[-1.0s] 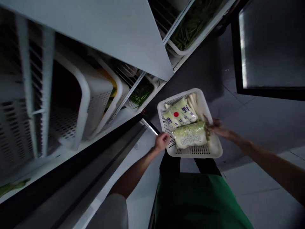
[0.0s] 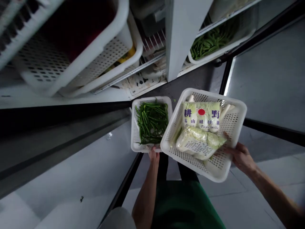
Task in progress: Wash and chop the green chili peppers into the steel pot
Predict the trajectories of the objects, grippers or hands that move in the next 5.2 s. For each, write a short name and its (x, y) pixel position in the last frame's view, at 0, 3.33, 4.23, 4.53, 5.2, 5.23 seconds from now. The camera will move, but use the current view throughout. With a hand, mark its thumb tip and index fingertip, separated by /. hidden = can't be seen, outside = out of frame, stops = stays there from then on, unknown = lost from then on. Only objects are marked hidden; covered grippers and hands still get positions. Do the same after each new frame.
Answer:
white basket of green chili peppers: (152, 123) outside outside hidden hidden hidden
left hand: (161, 143)/(162, 143) outside outside outside unknown

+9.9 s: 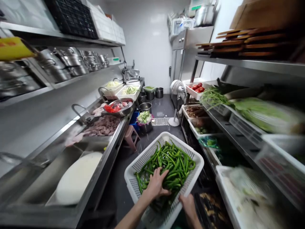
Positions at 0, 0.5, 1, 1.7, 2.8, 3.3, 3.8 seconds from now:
white basket of green chili peppers: (164, 178) (163, 115) (159, 93) (156, 77) (133, 78) stops
left hand: (169, 195)/(167, 170) (147, 114)/(143, 116) (155, 97)/(154, 97) (147, 81)/(147, 82) (137, 80)/(137, 82) (120, 83)/(119, 84) (118, 80)/(118, 81)
right hand: (178, 192)/(178, 195) (170, 115)/(171, 116) (164, 87)/(164, 88) (158, 78)/(159, 78) (136, 76)/(137, 77) unknown

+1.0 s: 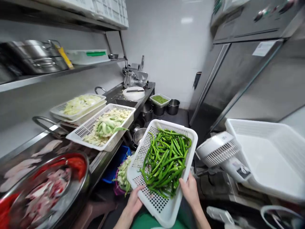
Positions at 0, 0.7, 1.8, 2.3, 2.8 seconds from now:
white basket of green chili peppers: (163, 169) (170, 99) (136, 87) stops
left hand: (145, 187)/(145, 182) (149, 105)/(150, 107) (135, 97)/(135, 99) (110, 96)/(108, 97) (103, 92)/(105, 93)
right hand: (180, 179)/(179, 174) (174, 102)/(176, 103) (140, 85)/(141, 86) unknown

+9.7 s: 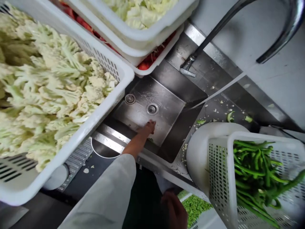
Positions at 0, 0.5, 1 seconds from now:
left hand: (156, 133)/(159, 126) (146, 119)/(149, 112) (156, 118)/(158, 118)
right hand: (168, 194)/(166, 192) (170, 181)/(167, 181) (169, 175)/(164, 177)

